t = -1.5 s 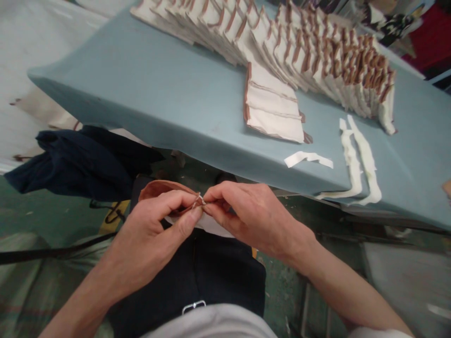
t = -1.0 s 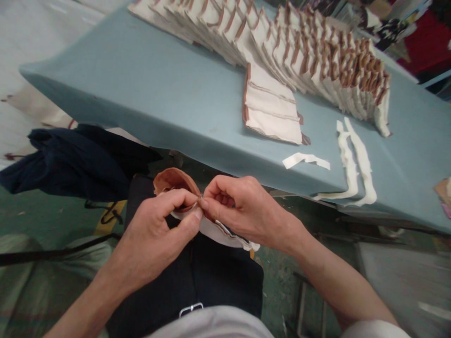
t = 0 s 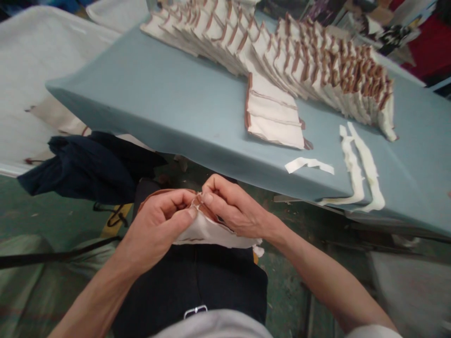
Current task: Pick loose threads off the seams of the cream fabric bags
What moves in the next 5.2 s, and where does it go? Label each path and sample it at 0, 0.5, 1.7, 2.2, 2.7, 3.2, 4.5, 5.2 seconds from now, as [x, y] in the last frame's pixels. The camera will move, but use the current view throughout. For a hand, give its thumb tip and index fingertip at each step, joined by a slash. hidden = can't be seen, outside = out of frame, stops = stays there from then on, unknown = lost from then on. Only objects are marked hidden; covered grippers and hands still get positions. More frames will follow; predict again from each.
cream fabric bag with brown lining: [202, 226] [188, 203] [201, 211] [202, 216] [203, 226] [205, 230] [195, 231] [207, 228]
left hand: [203, 209]/[200, 220] [187, 187]/[191, 197] [195, 196]/[201, 208] [200, 198]/[204, 211] [208, 219]/[199, 231] [205, 214]/[203, 229] [219, 253]/[200, 266] [215, 220]/[213, 232]
right hand: [199, 194]/[211, 203] [202, 207]/[198, 206] [208, 193]/[212, 199] [211, 198]/[208, 203] [210, 222]/[214, 218] [210, 212]/[214, 222] [218, 245]/[218, 242] [212, 212]/[219, 225]

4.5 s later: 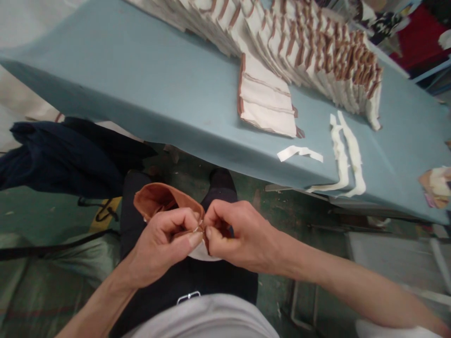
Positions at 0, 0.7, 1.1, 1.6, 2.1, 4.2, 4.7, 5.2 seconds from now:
cream fabric bag with brown lining: [185, 221] [196, 217] [186, 209] [190, 215] [186, 215] [228, 182] [250, 183] [253, 184]
left hand: [211, 240]/[191, 255] [205, 208]/[204, 220] [188, 204]/[195, 216] [191, 204]/[191, 218] [188, 209]/[196, 212] [243, 177]/[234, 185] [270, 162]/[264, 161] [277, 160]/[270, 163]
right hand: [210, 232]/[210, 230] [201, 199]/[210, 213] [197, 199]/[204, 211] [192, 201]/[202, 212] [193, 201]/[200, 209] [302, 156]/[304, 148] [281, 160]/[283, 149] [282, 150]/[281, 153]

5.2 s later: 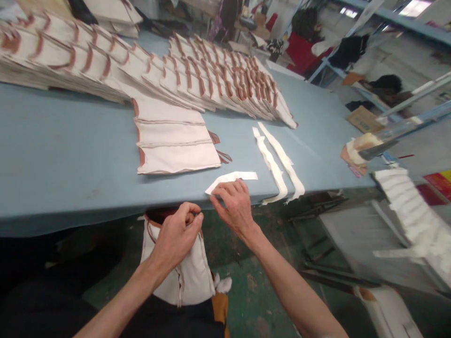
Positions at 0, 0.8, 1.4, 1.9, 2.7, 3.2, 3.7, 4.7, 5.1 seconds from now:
cream fabric bag with brown lining: [176, 263] [201, 239] [195, 250] [185, 246] [185, 242] [162, 264] [120, 300] outside outside
white tape strip: [228, 177] [234, 174] [229, 172] [225, 170] [217, 177] [200, 187] [155, 213] [113, 268] [41, 300]
shorter white tape strip: hidden hidden [262, 157] [266, 158] [274, 130] [241, 159] [242, 176] stops
left hand: [202, 214]/[200, 216] [220, 184]/[216, 198] [205, 181]/[202, 191] [201, 181]/[196, 184] [197, 182]/[195, 193] [175, 197]/[176, 210] [122, 243]/[133, 249] [77, 322]/[101, 310] outside/[71, 294]
right hand: [210, 194]/[211, 197] [220, 186]/[221, 191] [273, 151]/[273, 160] [294, 135]/[292, 138] [276, 120]/[275, 123] [241, 158]/[242, 161] [233, 189]/[237, 182] [97, 205]/[71, 229] outside/[31, 314]

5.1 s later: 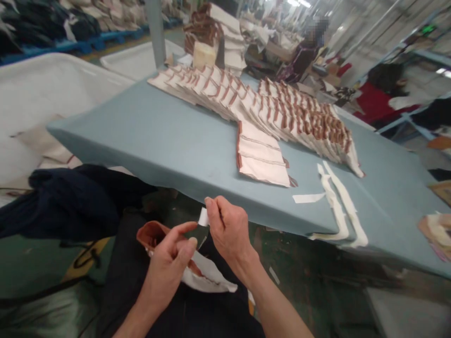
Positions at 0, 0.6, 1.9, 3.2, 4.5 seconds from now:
cream fabric bag with brown lining: [187, 263] [176, 285] [195, 291] [169, 290] [178, 289]
white tape strip: [203, 219] [188, 245] [201, 259] [189, 258] [195, 288]
left hand: [195, 236]/[195, 226] [191, 247]/[194, 254] [199, 261]/[195, 274] [147, 267]/[152, 303] [188, 265]/[189, 291]
right hand: [208, 200]/[212, 221] [193, 237]/[191, 250] [215, 237]/[202, 243] [190, 248]/[189, 261] [187, 282]/[201, 286]

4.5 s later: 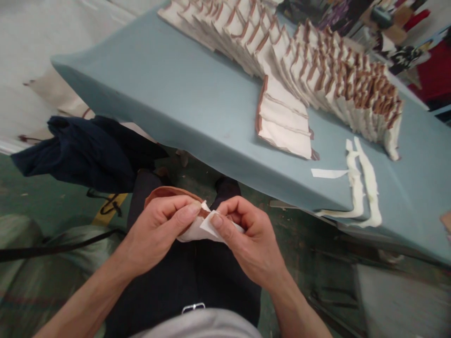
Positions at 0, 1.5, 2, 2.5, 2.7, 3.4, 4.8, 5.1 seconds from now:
cream fabric bag with brown lining: [193, 223] [188, 228] [189, 230] [188, 229] [189, 228] [190, 224] [204, 219] [211, 219]
white tape strip: [211, 224] [202, 218] [202, 219] [202, 216] [202, 214] [205, 216] [222, 222] [223, 223]
left hand: [203, 206]/[203, 229] [190, 202]/[187, 227] [194, 207]/[189, 228] [195, 204]/[195, 222] [195, 204]/[195, 222] [201, 220]/[195, 225] [205, 208]/[212, 216] [220, 207]/[211, 218]
right hand: [204, 215]/[215, 226] [196, 211]/[206, 220] [194, 214]/[203, 220] [194, 214]/[207, 219] [195, 210]/[205, 217] [196, 212]/[206, 218] [210, 203]/[217, 212] [218, 195]/[221, 215]

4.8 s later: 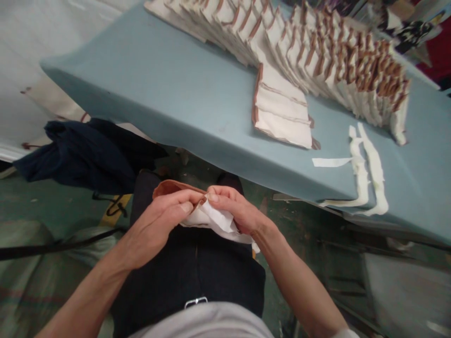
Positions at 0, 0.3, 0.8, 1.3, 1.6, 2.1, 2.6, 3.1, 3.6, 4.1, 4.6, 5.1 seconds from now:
cream fabric bag with brown lining: [199, 214] [206, 214] [208, 225] [203, 228] [203, 230] [206, 235] [213, 230] [212, 226] [209, 231] [204, 236] [213, 250] [210, 245]
white tape strip: [218, 217] [219, 218] [224, 218] [213, 251] [212, 250] [222, 243] [226, 232] [227, 229] [228, 241] [221, 240] [223, 251] [219, 250]
left hand: [199, 203]/[208, 211] [215, 201]/[207, 213] [216, 210]/[209, 227] [206, 220]/[193, 238] [203, 219]/[187, 234] [206, 216]/[203, 234] [208, 203]/[216, 210] [195, 212]/[228, 204] [206, 220]/[212, 204] [205, 212]/[205, 226] [205, 207]/[186, 228] [211, 210]/[185, 235]
right hand: [202, 198]/[213, 207] [210, 190]/[217, 210] [196, 230]/[196, 188] [189, 247]/[228, 222] [190, 236]/[220, 229] [208, 226]/[227, 227] [219, 209]/[228, 214] [217, 206]/[220, 212] [221, 222]/[228, 223] [219, 217]/[226, 223] [199, 227]/[220, 225] [212, 220]/[225, 231]

